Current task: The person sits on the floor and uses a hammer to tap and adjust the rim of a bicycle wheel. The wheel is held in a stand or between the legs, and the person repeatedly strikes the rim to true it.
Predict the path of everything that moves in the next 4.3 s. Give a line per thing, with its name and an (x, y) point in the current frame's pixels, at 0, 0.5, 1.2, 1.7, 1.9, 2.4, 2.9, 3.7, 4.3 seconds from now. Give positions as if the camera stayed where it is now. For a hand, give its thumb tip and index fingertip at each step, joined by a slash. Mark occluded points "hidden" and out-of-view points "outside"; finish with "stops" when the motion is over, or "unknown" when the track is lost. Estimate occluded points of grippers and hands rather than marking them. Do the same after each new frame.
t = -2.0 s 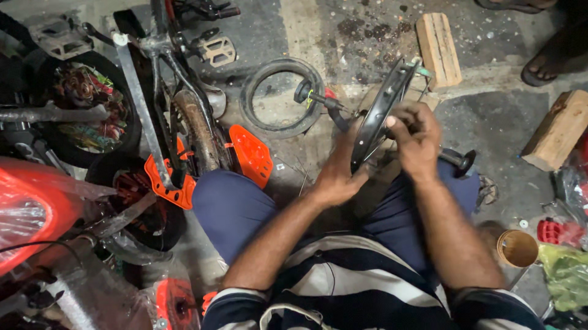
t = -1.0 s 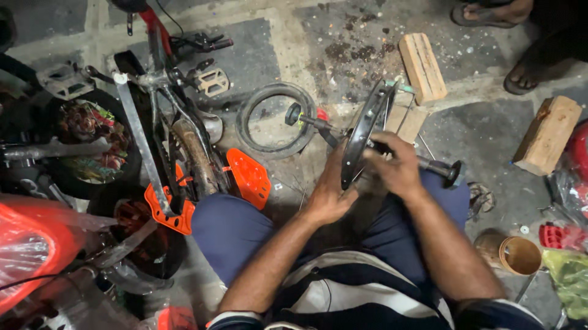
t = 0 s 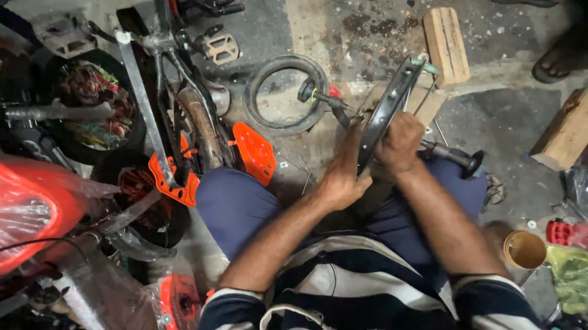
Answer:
right hand: (375, 128)/(376, 117) (382, 132)/(384, 113) (390, 127)/(379, 114) (381, 131)/(396, 122) (392, 136)/(394, 123) (391, 140)/(382, 126) (391, 143)/(395, 130) (387, 134)/(396, 124) (383, 132)/(394, 116)

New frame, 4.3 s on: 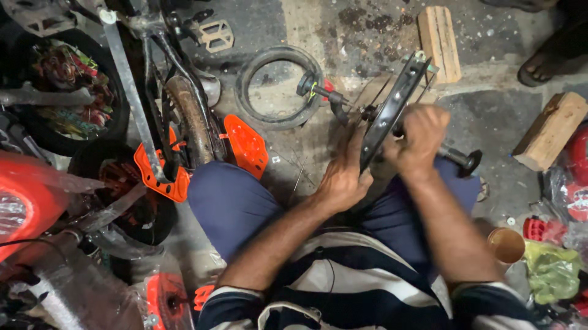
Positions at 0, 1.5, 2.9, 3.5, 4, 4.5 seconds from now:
small black spoked bicycle wheel rim: (393, 111) (386, 101) (389, 101) (392, 101) (392, 97) (390, 108)
left hand: (369, 174)/(357, 124) (380, 154)/(361, 129) (380, 150)/(359, 106) (397, 138)/(372, 87) (398, 140)/(374, 82) (397, 150)/(378, 93)
right hand: (383, 130)/(395, 115) (424, 119)/(425, 112) (388, 117)/(384, 112) (398, 108)/(390, 101) (389, 118)/(397, 108) (389, 106)/(386, 95)

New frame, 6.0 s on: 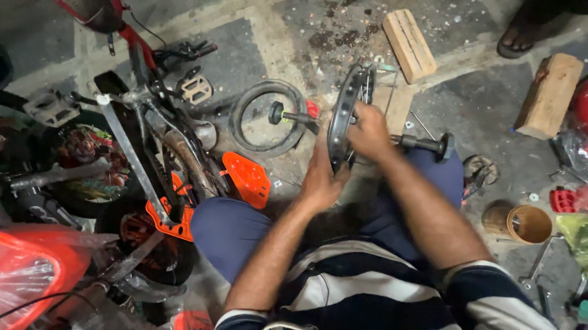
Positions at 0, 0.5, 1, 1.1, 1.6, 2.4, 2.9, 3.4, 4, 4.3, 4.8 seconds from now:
left hand: (346, 168)/(320, 122) (346, 170)/(320, 124) (351, 168)/(324, 120) (357, 168)/(323, 122) (353, 168)/(322, 127) (356, 175)/(325, 127) (357, 173)/(327, 126) (354, 170)/(326, 128) (355, 172)/(326, 130) (352, 162)/(331, 127) (348, 183)/(332, 156)
right hand: (342, 124)/(339, 108) (349, 129)/(360, 118) (342, 116)/(340, 105) (352, 131)/(339, 110) (353, 123)/(362, 115) (355, 130)/(353, 120) (360, 133)/(351, 117) (364, 126)/(363, 115) (354, 136)/(363, 116) (354, 147)/(363, 126) (363, 139)/(363, 125)

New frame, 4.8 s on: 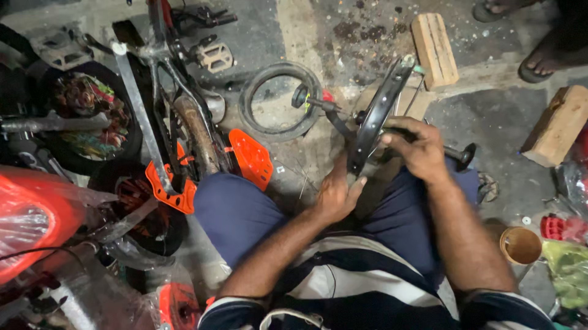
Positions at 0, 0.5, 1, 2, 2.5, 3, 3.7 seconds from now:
left hand: (363, 180)/(351, 150) (365, 181)/(353, 157) (367, 178)/(353, 146) (362, 173)/(345, 142) (366, 172)/(349, 139) stops
right hand: (385, 139)/(389, 124) (381, 143)/(383, 125) (386, 141)/(388, 128) (378, 145)/(381, 129) (373, 142)/(370, 120) (387, 128)/(382, 117) (380, 133)/(374, 120)

